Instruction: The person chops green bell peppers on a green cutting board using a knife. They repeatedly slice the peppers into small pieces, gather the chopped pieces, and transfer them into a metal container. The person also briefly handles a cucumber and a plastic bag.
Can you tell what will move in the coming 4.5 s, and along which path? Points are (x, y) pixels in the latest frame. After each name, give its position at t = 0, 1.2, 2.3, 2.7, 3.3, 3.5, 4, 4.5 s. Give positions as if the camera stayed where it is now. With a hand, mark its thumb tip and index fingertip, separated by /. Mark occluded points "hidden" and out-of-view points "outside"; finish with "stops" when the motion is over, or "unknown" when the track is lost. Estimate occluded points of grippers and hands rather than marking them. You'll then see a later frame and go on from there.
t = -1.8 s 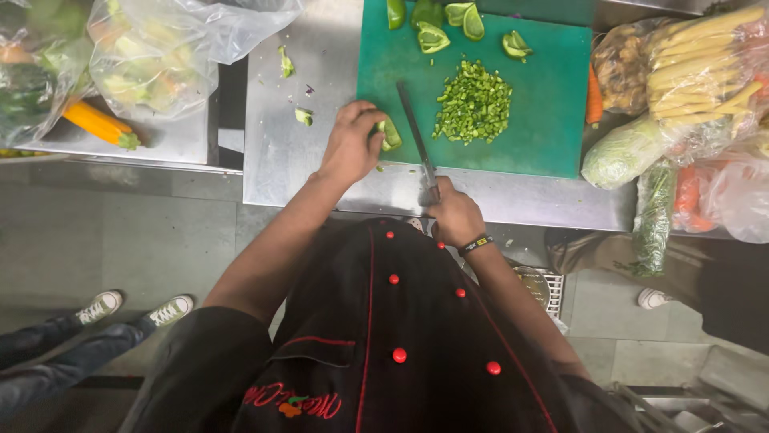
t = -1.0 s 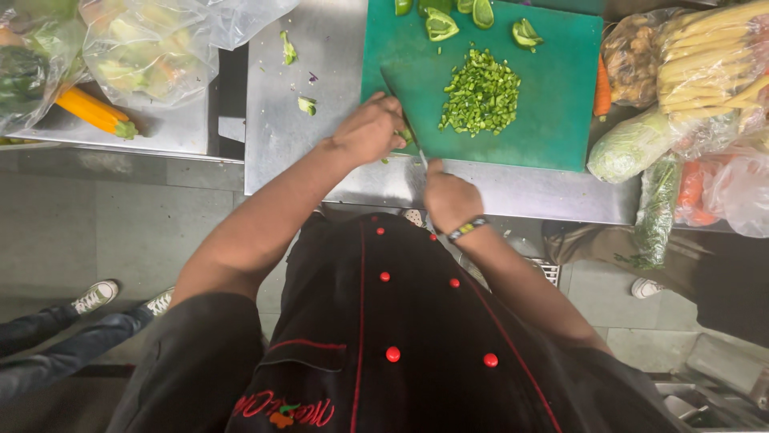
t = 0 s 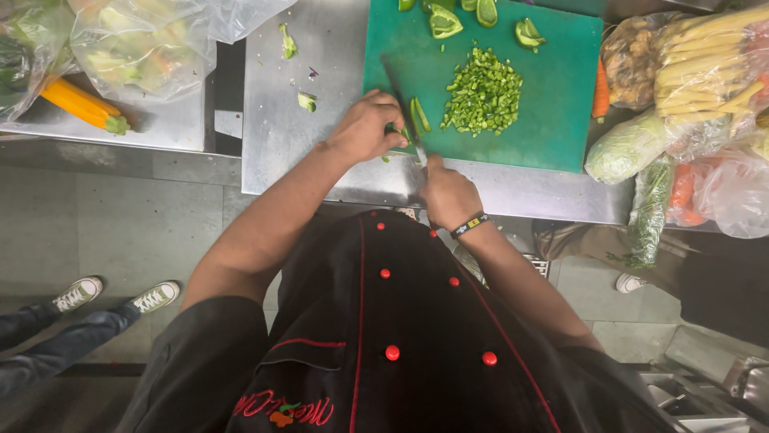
long kitchen knife: (407, 117) (406, 111) (466, 131) (464, 132) (449, 135) (449, 115) (452, 125) (455, 133)
green bell pepper piece: (401, 130) (405, 128) (409, 115) (412, 119) (432, 130) (437, 130) stops
left hand: (402, 144)/(396, 130) (392, 137)/(398, 130) (394, 100)/(426, 77) (394, 104)/(430, 78) (422, 140)/(429, 125) (431, 141)/(436, 125) (430, 128)/(431, 124) (431, 135)/(431, 125)
right hand: (432, 195)/(438, 172) (433, 206)/(428, 191) (458, 213)/(450, 206) (456, 218)/(449, 210) (458, 216)/(455, 211) (454, 204)/(466, 173) (468, 208)/(474, 175) (469, 223)/(478, 187)

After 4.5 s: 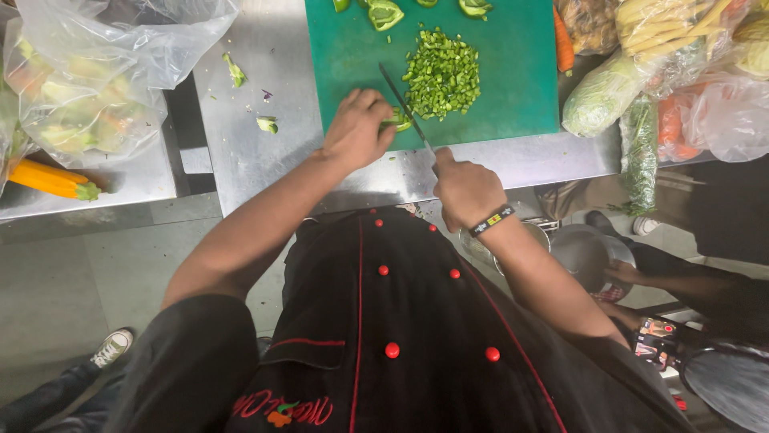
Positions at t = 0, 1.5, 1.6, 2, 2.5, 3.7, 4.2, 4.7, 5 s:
long kitchen knife: (413, 120) (391, 102) (392, 97) (387, 111) (392, 112) (390, 92) (426, 107) (537, 81) (504, 88)
pile of diced green pepper: (442, 75) (442, 75) (442, 75) (442, 75) (442, 75) (442, 75) (442, 75) (442, 75) (464, 83)
left hand: (391, 127)/(389, 118) (387, 141)/(390, 129) (383, 138)/(387, 124) (379, 127)/(383, 125) (378, 134)/(379, 122) (365, 110)/(362, 106) (343, 96)/(340, 93) (428, 124)/(405, 90) (464, 77)/(455, 42)
right hand: (447, 207)/(448, 170) (418, 194)/(418, 158) (420, 187)/(423, 150) (412, 172)/(419, 149) (421, 198)/(419, 168) (424, 173)/(426, 141) (464, 179)/(461, 161) (476, 165)/(475, 159) (471, 158)/(468, 144)

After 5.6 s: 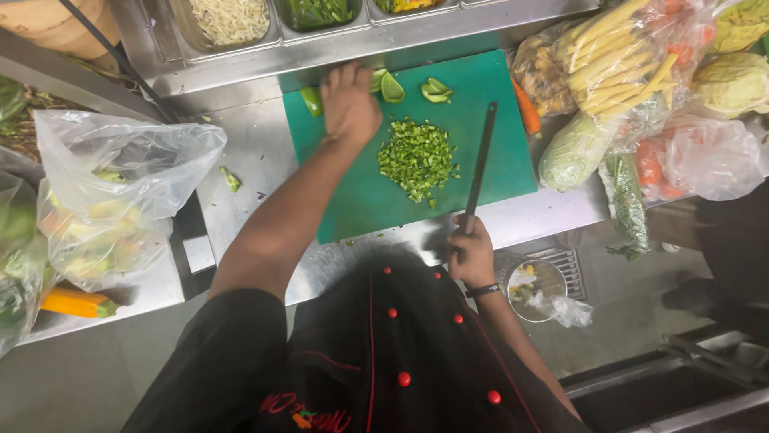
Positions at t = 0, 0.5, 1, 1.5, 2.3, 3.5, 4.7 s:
long kitchen knife: (478, 174) (484, 175) (486, 174) (476, 177) (375, 210) (358, 197) (350, 198)
green bell pepper piece: hidden hidden hidden (323, 122) (354, 194) stops
left hand: (368, 98)/(371, 71) (342, 109)/(359, 89) (324, 132)/(338, 106) (338, 152)/(331, 123) (346, 222)/(353, 203) (342, 222)/(345, 219) (346, 225)/(347, 218)
right hand: (456, 252)/(451, 243) (452, 257)/(449, 246) (452, 257)/(449, 247) (451, 258)/(445, 250) (408, 277)/(398, 259) (395, 261)/(396, 240) (389, 266)/(390, 241)

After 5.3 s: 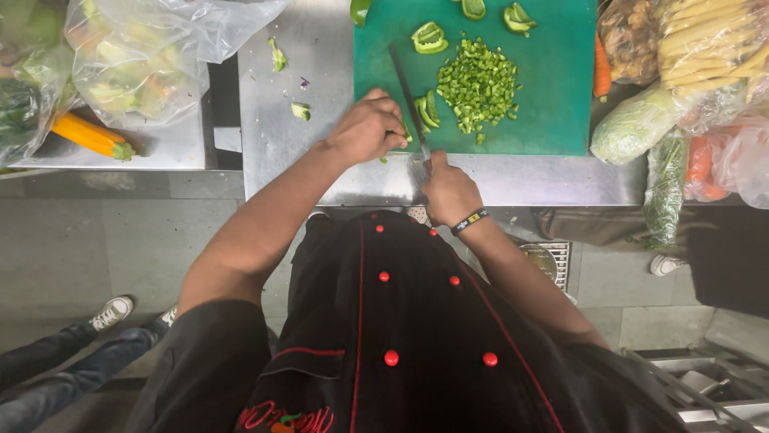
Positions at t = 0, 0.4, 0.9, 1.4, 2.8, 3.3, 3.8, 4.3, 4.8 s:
long kitchen knife: (411, 108) (400, 113) (405, 123) (404, 112) (446, 134) (436, 123) (431, 130) (422, 114) (420, 122)
green bell pepper piece: (410, 125) (409, 124) (409, 125) (418, 118) (424, 127) (426, 126) (421, 127) stops
left hand: (403, 145)/(402, 136) (401, 147)/(398, 137) (401, 145)/(395, 136) (392, 142)/(393, 139) (415, 150)/(416, 130) (417, 140)/(417, 131) (416, 140)/(416, 130) (409, 143)/(409, 131) (406, 138)/(407, 125)
right hand: (432, 201)/(438, 167) (423, 175)/(429, 161) (428, 196)/(436, 175) (438, 210)/(433, 200) (456, 205)/(465, 183) (467, 222)/(466, 175) (461, 221)/(458, 180) (453, 199)/(454, 167) (445, 197)/(451, 175)

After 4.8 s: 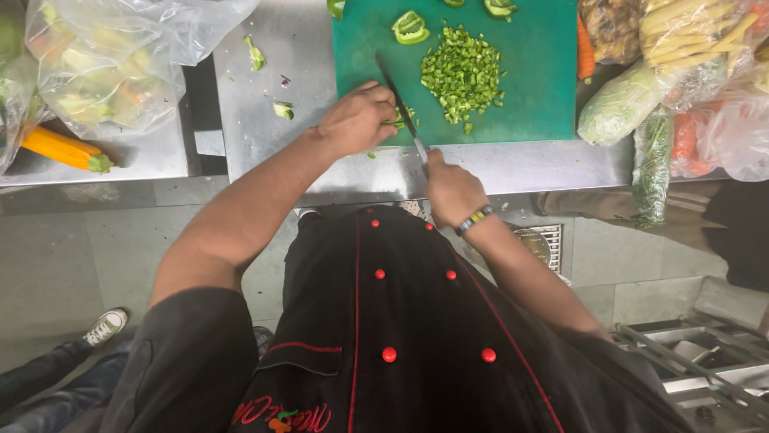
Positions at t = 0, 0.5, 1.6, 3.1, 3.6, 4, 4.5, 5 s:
long kitchen knife: (406, 115) (407, 118) (404, 120) (389, 109) (385, 110) (385, 110) (382, 103) (398, 91)
left hand: (392, 133)/(392, 120) (394, 132)/(391, 118) (389, 133)/(389, 123) (382, 134)/(382, 126) (379, 130)/(380, 122) (377, 126)/(379, 120) (373, 126)/(376, 121) (365, 120)/(372, 116)
right hand: (435, 191)/(439, 168) (441, 210)/(439, 171) (437, 210)/(437, 173) (415, 174)/(419, 158) (412, 171)/(414, 155) (415, 173)/(418, 155) (411, 183)/(415, 157) (436, 185)/(436, 141)

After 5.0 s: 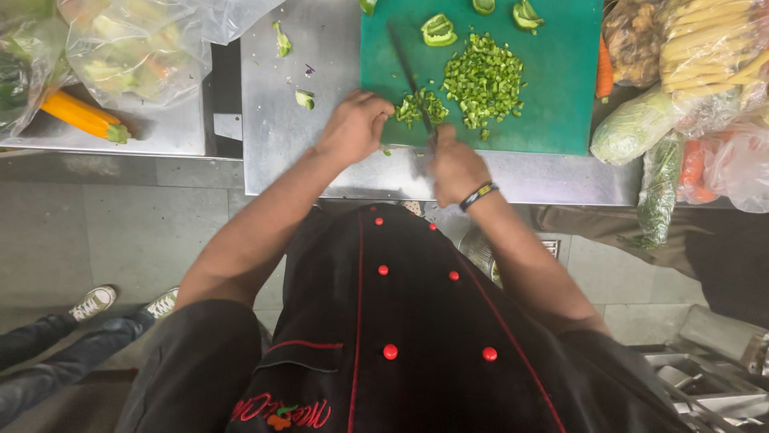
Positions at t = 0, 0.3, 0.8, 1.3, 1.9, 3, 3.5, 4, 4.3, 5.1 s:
long kitchen knife: (415, 89) (424, 78) (504, 75) (562, 111) (542, 116) (407, 113) stops
green bell pepper piece: (419, 108) (419, 108) (437, 115) hidden hidden hidden hidden hidden hidden hidden
green bell pepper piece: (483, 5) (483, 5) (483, 5) (483, 5) (483, 5) (405, 128) (408, 136) stops
pile of diced green pepper: (483, 79) (483, 79) (483, 79) (504, 84) (481, 78) stops
left hand: (380, 115)/(387, 112) (392, 119)/(380, 91) (461, 136)/(416, 70) (522, 124)/(501, 43) (493, 46)/(505, 19) (393, 145)/(408, 137) (402, 153)/(406, 140) (405, 152)/(406, 139) (404, 158)/(403, 140) (399, 142)/(401, 138)
right hand: (444, 186)/(447, 142) (451, 161)/(451, 128) (486, 177)/(481, 165) (506, 195)/(505, 184) (493, 186)/(493, 169) (438, 175)/(436, 146) (429, 179)/(435, 163) (434, 184)/(438, 167) (426, 188)/(433, 164) (428, 195)/(434, 169)

